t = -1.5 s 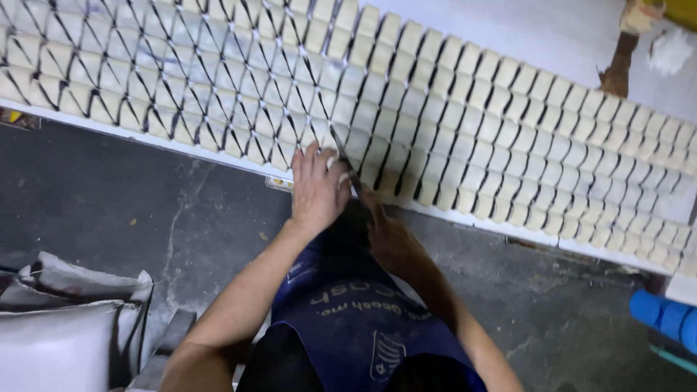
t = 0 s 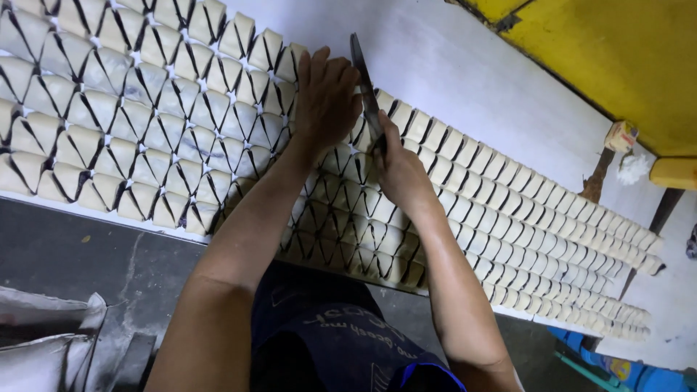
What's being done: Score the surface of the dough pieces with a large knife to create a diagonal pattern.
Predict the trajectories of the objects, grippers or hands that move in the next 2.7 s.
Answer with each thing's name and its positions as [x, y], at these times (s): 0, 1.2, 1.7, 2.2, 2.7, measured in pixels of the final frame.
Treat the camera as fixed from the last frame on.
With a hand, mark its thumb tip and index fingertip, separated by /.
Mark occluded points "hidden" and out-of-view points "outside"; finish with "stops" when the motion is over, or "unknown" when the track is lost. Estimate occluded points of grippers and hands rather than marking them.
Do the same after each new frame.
large knife: [368, 96] [384, 189] [392, 229] [393, 253] [471, 322]
left hand: [356, 93]/[354, 82] [379, 190]/[376, 203] [383, 236]/[383, 230] [398, 271]/[394, 266] [388, 274]/[388, 263]
right hand: [377, 151]/[381, 115] [396, 255]/[395, 216] [407, 294]/[404, 250] [405, 313]/[405, 281] [478, 378]/[481, 337]

